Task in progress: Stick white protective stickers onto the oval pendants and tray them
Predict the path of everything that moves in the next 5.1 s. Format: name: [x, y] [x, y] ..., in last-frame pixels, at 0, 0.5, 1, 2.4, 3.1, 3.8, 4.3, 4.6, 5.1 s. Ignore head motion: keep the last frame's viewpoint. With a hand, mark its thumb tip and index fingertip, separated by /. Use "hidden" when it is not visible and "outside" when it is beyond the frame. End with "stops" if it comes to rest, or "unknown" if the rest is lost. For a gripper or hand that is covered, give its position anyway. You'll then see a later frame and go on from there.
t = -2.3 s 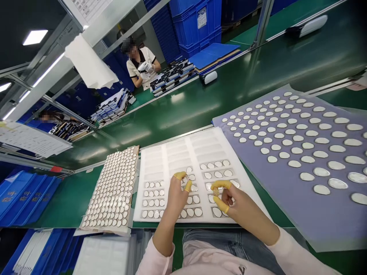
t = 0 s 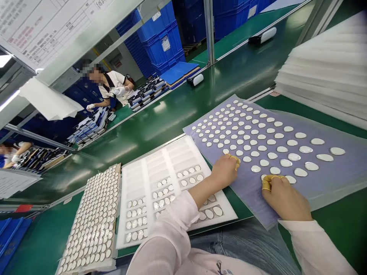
oval gold pendant with white sticker: [235, 160] [225, 206] [214, 223] [207, 225] [201, 223] [202, 223] [186, 207] [154, 190] [154, 186]
oval gold pendant with white sticker: [265, 179] [227, 206] [219, 224] [208, 225] [216, 228] [213, 219] [212, 214] [211, 212] [205, 215]
left hand: [234, 165]/[236, 165] [223, 211]/[223, 212] [222, 240]/[210, 223] [210, 232]/[210, 221] [200, 242]/[196, 214] [199, 238]/[197, 213] [183, 212]/[181, 199] [155, 191]/[154, 186] [151, 186]/[152, 184]
right hand: [266, 179]/[264, 185] [232, 215]/[230, 216] [227, 230]/[222, 234] [212, 230]/[200, 219] [218, 235]/[219, 221] unknown

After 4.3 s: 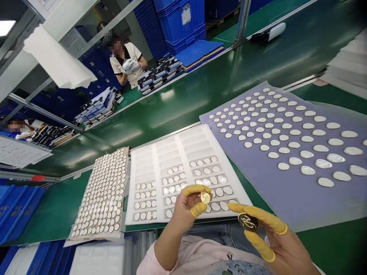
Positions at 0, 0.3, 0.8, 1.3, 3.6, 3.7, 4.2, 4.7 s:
oval gold pendant with white sticker: [205, 197] [165, 176] [164, 173] stops
oval gold pendant with white sticker: [239, 210] [235, 207] [231, 210] [227, 220] [152, 176] [154, 176] [155, 178] [158, 181]
left hand: [205, 203]/[200, 189] [167, 177]/[165, 173] [163, 172]/[163, 170] [228, 218]/[224, 224] [146, 181]/[154, 173] [151, 179]/[158, 171] [163, 173]/[173, 167] [247, 149]/[251, 151]

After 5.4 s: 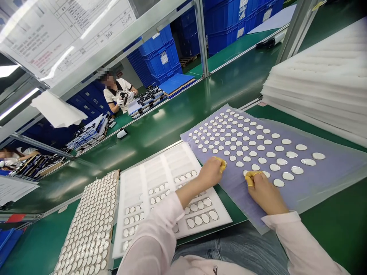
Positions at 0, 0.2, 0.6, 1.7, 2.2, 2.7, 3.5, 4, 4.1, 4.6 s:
oval gold pendant with white sticker: [222, 163] [217, 193] [197, 215] [192, 226] [193, 223] [193, 227] [186, 227] [184, 230] [183, 229] [178, 222]
oval gold pendant with white sticker: [247, 175] [221, 194] [200, 216] [195, 226] [198, 225] [197, 227] [202, 227] [187, 239] [191, 242] [209, 237]
left hand: [222, 167]/[224, 171] [216, 198]/[215, 200] [198, 225]/[197, 222] [193, 233]/[192, 217] [189, 224]/[193, 211] [191, 227]/[194, 220] [185, 244]/[188, 220] [185, 240]/[186, 220] [184, 242]/[184, 218] [180, 241]/[176, 215]
right hand: [245, 177]/[244, 179] [225, 198]/[222, 198] [205, 220]/[202, 225] [196, 218]/[195, 227] [197, 227]/[196, 223] [198, 231]/[194, 225] [206, 234]/[200, 217] [196, 245]/[182, 224] [198, 252]/[186, 229] [215, 241]/[207, 226]

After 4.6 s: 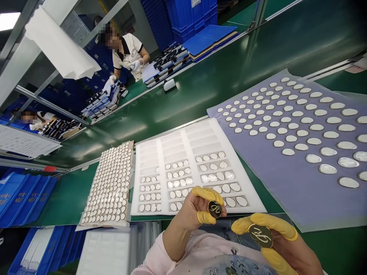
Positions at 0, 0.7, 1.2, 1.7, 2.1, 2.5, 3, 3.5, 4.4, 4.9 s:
oval gold pendant with white sticker: [215, 209] [151, 170] stops
oval gold pendant with white sticker: [261, 235] [235, 206] [233, 211] [232, 216] [228, 214] [166, 177] [148, 170] stops
oval gold pendant with white sticker: [279, 144] [279, 144] [279, 144] [279, 144] [279, 144] hidden hidden hidden [287, 140] [292, 148]
oval gold pendant with white sticker: [288, 152] [288, 152] [288, 152] [288, 152] [288, 152] hidden hidden hidden [301, 150] [295, 152]
left hand: [216, 229]/[210, 200] [151, 171]/[150, 169] [160, 173]/[164, 171] [225, 215]/[223, 216] [227, 215]/[224, 215] [169, 175]/[170, 177] [151, 170]/[148, 167] [144, 173]/[152, 168] [278, 148]/[278, 148] [282, 149]/[280, 152]
right hand: [264, 238]/[249, 218] [231, 211]/[225, 197] [231, 215]/[227, 203] [232, 220]/[231, 209] [231, 209]/[233, 211] unknown

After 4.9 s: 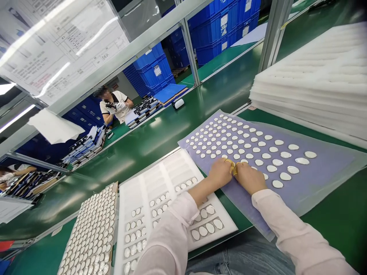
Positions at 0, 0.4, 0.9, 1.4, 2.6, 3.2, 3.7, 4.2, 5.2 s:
oval gold pendant with white sticker: [232, 166] [212, 213] [201, 240] [200, 243] [193, 239] [192, 246] [189, 240] [126, 217] [128, 216]
oval gold pendant with white sticker: [236, 168] [223, 210] [203, 240] [201, 244] [202, 240] [203, 245] [201, 237] [206, 229] [185, 206]
left hand: [230, 167]/[231, 170] [216, 216]/[213, 215] [210, 254]/[205, 245] [210, 256]/[198, 232] [195, 249]/[198, 234] [195, 269]/[192, 239] [191, 259]/[188, 233] [126, 217]/[125, 214] [165, 214]/[167, 207]
right hand: [234, 170]/[237, 169] [229, 214]/[229, 218] [216, 247]/[217, 256] [215, 243]/[213, 242] [212, 249]/[203, 234] [214, 253]/[208, 235] [209, 244]/[205, 227] [210, 236]/[205, 220] [191, 209]/[184, 201]

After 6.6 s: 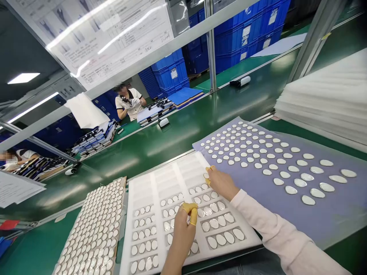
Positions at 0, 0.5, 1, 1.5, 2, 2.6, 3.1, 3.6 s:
oval gold pendant with white sticker: [220, 160] [220, 160] [223, 161] [230, 161] [238, 198] [238, 233] [236, 240] [233, 238]
oval gold pendant with white sticker: [231, 162] [231, 162] [231, 162] [243, 165] [242, 197] [242, 233] [240, 240] [237, 238]
left hand: [192, 210]/[198, 209] [206, 196]/[213, 197] [224, 160]/[228, 160] [229, 165]/[233, 167] [242, 203]/[238, 204] [250, 244]/[231, 227] [235, 243]/[242, 235] [231, 227]/[233, 227]
right hand: [205, 179]/[205, 174] [204, 180]/[204, 175] [231, 170]/[232, 167] [239, 168]/[241, 164] [248, 202]/[245, 208] [249, 240]/[246, 246] [240, 233]/[239, 248] [238, 243]/[234, 237]

